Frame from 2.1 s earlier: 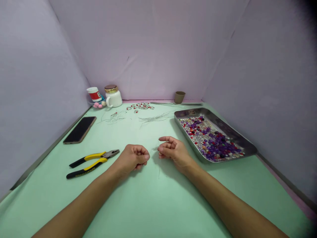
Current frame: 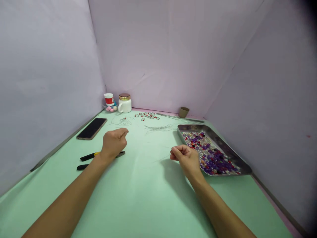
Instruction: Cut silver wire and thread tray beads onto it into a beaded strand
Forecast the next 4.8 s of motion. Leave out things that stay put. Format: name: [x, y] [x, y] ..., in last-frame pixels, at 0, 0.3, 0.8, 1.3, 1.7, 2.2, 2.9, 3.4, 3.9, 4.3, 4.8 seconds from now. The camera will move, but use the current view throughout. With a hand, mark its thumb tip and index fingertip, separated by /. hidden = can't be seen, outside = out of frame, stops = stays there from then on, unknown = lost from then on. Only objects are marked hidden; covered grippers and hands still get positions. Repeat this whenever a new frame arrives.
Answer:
thin silver wire: [162, 159] [160, 162] [161, 155] [164, 149] [162, 150] [160, 151] [152, 162] [162, 167] [163, 165] [154, 175] [155, 179]
right hand: [172, 146]/[174, 150] [160, 155]/[162, 159] [175, 146]/[176, 149] [180, 143]/[181, 147] [178, 145]/[179, 148] [174, 147]/[175, 151] [164, 155]/[166, 160] [166, 162]/[166, 167] [172, 165]/[173, 169] [166, 167]/[167, 170] [160, 167]/[160, 161]

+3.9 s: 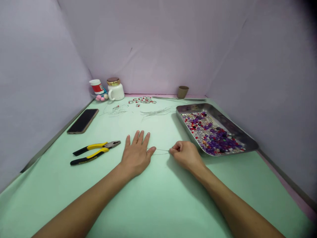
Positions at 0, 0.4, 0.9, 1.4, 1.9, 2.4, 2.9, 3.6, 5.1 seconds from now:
thin silver wire: [161, 151] [152, 163] [153, 167] [150, 171] [156, 157] [145, 175] [144, 177] [128, 172] hidden
left hand: [154, 147]/[149, 134] [146, 142]/[147, 143] [157, 158]/[156, 164] [155, 159]/[157, 157] [156, 156]/[155, 159] [155, 158]/[155, 159] [155, 157]/[153, 161] [142, 143]/[138, 144] [146, 135]/[142, 140]
right hand: [172, 150]/[173, 154] [164, 153]/[166, 156] [156, 155]/[157, 148] [156, 157]/[158, 159] [159, 159]/[158, 162] [160, 159]/[156, 160] [158, 158]/[155, 159] [166, 157]/[168, 157] unknown

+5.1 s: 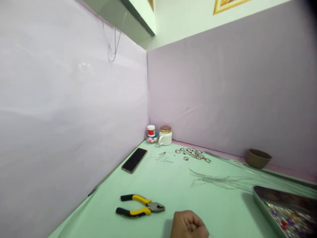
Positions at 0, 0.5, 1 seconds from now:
left hand: [211, 223]/[201, 226] [212, 226]/[207, 235] [208, 208]/[205, 222]

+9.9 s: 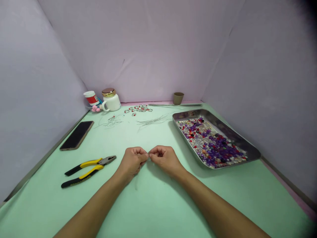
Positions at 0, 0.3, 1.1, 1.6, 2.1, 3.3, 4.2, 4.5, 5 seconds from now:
thin silver wire: [139, 175] [138, 171] [139, 171] [144, 180] [145, 172] [140, 168] [148, 152] [146, 160] [143, 174]
beaded wire ring: [150, 110] [150, 110] [150, 110] [150, 110] [150, 110] [150, 110] [148, 111] [136, 118] [137, 133]
left hand: [149, 155]/[145, 158] [150, 155]/[146, 158] [150, 154]/[148, 157] [152, 158]/[151, 162] [148, 152]/[147, 156] [134, 144]/[133, 150] [144, 147]/[143, 153] stops
right hand: [152, 156]/[149, 157] [151, 156]/[149, 156] [152, 149]/[149, 150] [154, 155]/[153, 157] [150, 153]/[153, 158] [149, 159]/[153, 163] [148, 112]/[147, 112] [135, 116]/[135, 117] [139, 132]/[140, 133]

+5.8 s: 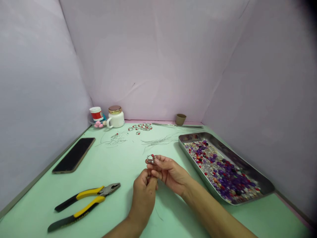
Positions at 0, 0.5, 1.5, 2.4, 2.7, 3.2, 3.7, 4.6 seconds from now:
thin silver wire: [158, 213] [157, 211] [164, 184] hidden hidden hidden hidden hidden
beaded wire ring: [151, 158] [152, 158] [154, 128] [148, 130] stops
beaded wire ring: [138, 133] [138, 133] [138, 133] [127, 137] [128, 139] [128, 139] [128, 139] [126, 153]
right hand: [154, 161]/[154, 159] [154, 157]/[155, 158] [153, 130]/[152, 129] [129, 138]/[126, 138] [130, 139]/[128, 139] [129, 141]/[128, 139] [130, 141]/[128, 139] [140, 150]/[138, 150]

